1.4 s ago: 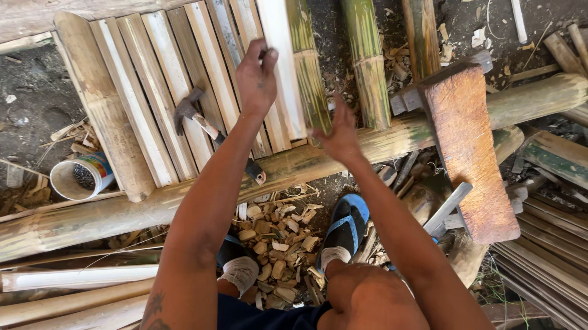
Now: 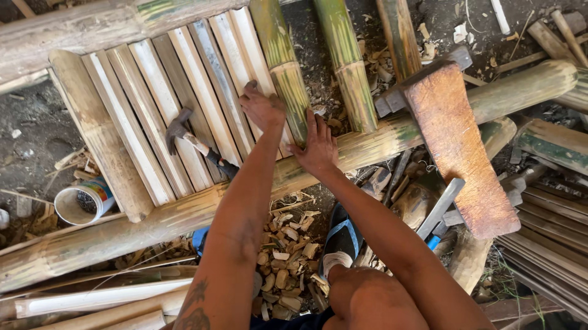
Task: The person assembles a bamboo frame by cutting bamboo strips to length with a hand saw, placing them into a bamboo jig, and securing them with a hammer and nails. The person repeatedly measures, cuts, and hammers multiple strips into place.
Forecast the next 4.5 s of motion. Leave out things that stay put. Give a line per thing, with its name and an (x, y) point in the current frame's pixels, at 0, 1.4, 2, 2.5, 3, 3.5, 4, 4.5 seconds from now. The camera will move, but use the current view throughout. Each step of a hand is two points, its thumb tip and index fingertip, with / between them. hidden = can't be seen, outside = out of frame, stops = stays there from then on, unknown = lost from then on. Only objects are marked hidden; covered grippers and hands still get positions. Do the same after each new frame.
white bamboo slat: (259, 78) (476, 111) (495, 165) (493, 168) (494, 157) (532, 148) (459, 134) (273, 84)
machete with blue handle: (437, 213) (417, 206) outside outside outside outside (436, 173) (450, 178)
thin bamboo sliver: hidden hidden hidden hidden hidden hidden (528, 118) (465, 146)
left hand: (273, 98)/(254, 86) (519, 145)/(521, 130) (539, 195)/(565, 185) (529, 200)/(561, 188) (520, 185)/(553, 174) outside (506, 155)/(507, 144) (267, 75)/(262, 62)
right hand: (287, 149)/(312, 108) (407, 233)/(421, 231) outside outside outside (580, 217)/outside (416, 194)/(423, 194) (340, 172)/(343, 155)

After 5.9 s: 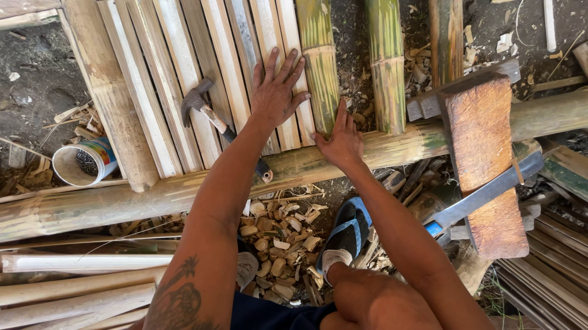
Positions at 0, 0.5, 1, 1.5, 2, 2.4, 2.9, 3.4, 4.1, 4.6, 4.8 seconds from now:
claw hammer: (221, 126) (221, 126) (199, 125) (199, 127) (266, 142) (353, 169) (345, 179) (338, 179) (342, 170) (340, 169) (306, 149)
left hand: (309, 95)/(302, 60) (214, 101)/(204, 78) (79, 164)/(76, 156) (84, 157)/(77, 153) (190, 131)/(189, 130) (315, 149)/(316, 146) (316, 150)/(315, 143) (305, 142)/(316, 122) (294, 138)/(313, 111) (295, 143)/(312, 112) (241, 131)/(248, 102)
right hand: (312, 136)/(347, 98) (262, 157)/(265, 138) (204, 149)/(219, 131) (209, 152)/(222, 141) (274, 160)/(276, 147) (357, 187)/(363, 184) (347, 195)/(352, 192) (343, 194)/(349, 192) (345, 191)/(350, 187) (343, 187)/(350, 184) (312, 172)/(317, 169)

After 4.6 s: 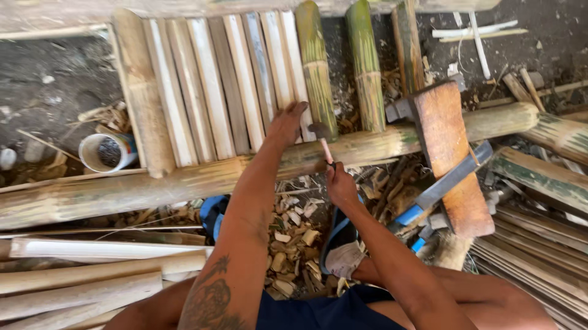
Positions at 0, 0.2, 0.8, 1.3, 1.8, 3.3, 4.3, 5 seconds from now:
claw hammer: (327, 151) (300, 134) (186, 139) (188, 137) (228, 115) (315, 21) (317, 25) (309, 43)
left hand: (290, 130)/(304, 105) (245, 117)/(252, 93) (102, 149)/(106, 148) (104, 148)/(99, 145) (108, 94)/(106, 85) (287, 28)/(277, 18) (298, 56)/(285, 33) (285, 75)/(271, 49)
right hand: (330, 167)/(336, 166) (303, 153)/(307, 153) (193, 149)/(205, 151) (196, 149)/(208, 155) (233, 131)/(238, 133) (321, 40)/(325, 44) (317, 43)/(319, 39) (313, 64)/(310, 73)

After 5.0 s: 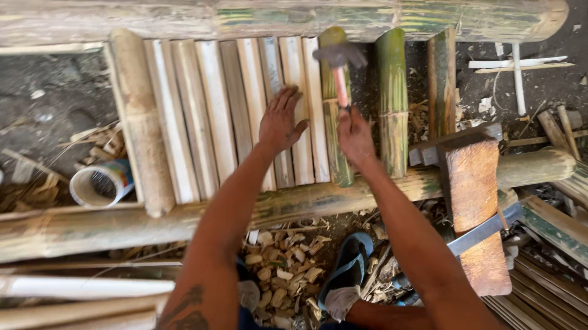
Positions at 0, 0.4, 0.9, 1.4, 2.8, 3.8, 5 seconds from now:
claw hammer: (342, 87) (222, 158) (206, 173) (217, 169) (343, 128) (352, 122) (279, 245)
left hand: (309, 120)/(297, 89) (138, 152)/(134, 149) (101, 175)/(105, 171) (103, 165)/(91, 158) (316, 119)/(314, 110) (327, 141)/(301, 98) (69, 222)/(53, 200)
right hand: (344, 113)/(338, 118) (230, 175)/(239, 175) (215, 186)/(226, 184) (225, 186)/(237, 184) (350, 154)/(353, 155) (355, 146)/(357, 140) (283, 252)/(281, 236)

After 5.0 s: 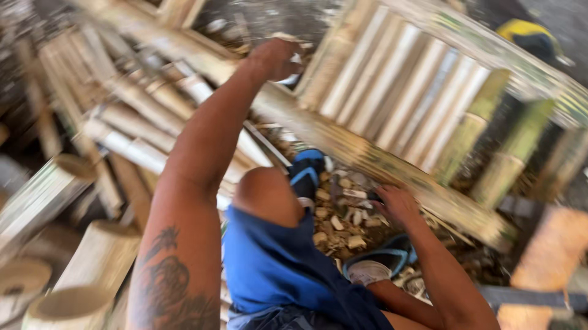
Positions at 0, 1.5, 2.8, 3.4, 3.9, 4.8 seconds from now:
tan bamboo slat: hidden (405, 106) (435, 85) (256, 85) (319, 98) (239, 113)
left hand: (298, 70)/(298, 53) (403, 98)/(414, 89) (435, 93)/(416, 85) (272, 94)/(266, 82) (332, 107)/(329, 84) (234, 140)/(243, 132)
right hand: (372, 202)/(378, 192) (516, 140)/(513, 139) (481, 195)/(480, 193) (377, 116)/(376, 114) (420, 134)/(421, 127) (340, 150)/(341, 148)

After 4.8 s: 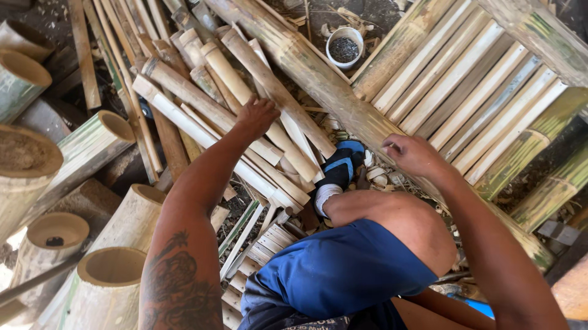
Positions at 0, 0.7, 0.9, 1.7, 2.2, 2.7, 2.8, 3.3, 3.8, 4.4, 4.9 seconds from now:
machete with blue handle: outside outside outside outside outside outside outside outside outside outside (587, 325)
pale yellow bamboo slat: (259, 112) (499, 100) (544, 122) (548, 133) outside outside outside outside outside outside outside
left hand: (270, 122)/(280, 114) (453, 93)/(482, 72) (492, 109)/(520, 92) (502, 123)/(522, 110) (559, 227)/(572, 204) (553, 327)/(551, 310) outside/(545, 314) (549, 329)/(539, 315) (545, 324)/(535, 312) outside (551, 200)/(583, 187)
right hand: (384, 149)/(384, 146) (549, 180)/(542, 174) (526, 203)/(521, 201) (518, 245)/(512, 243) outside outside outside outside outside outside outside

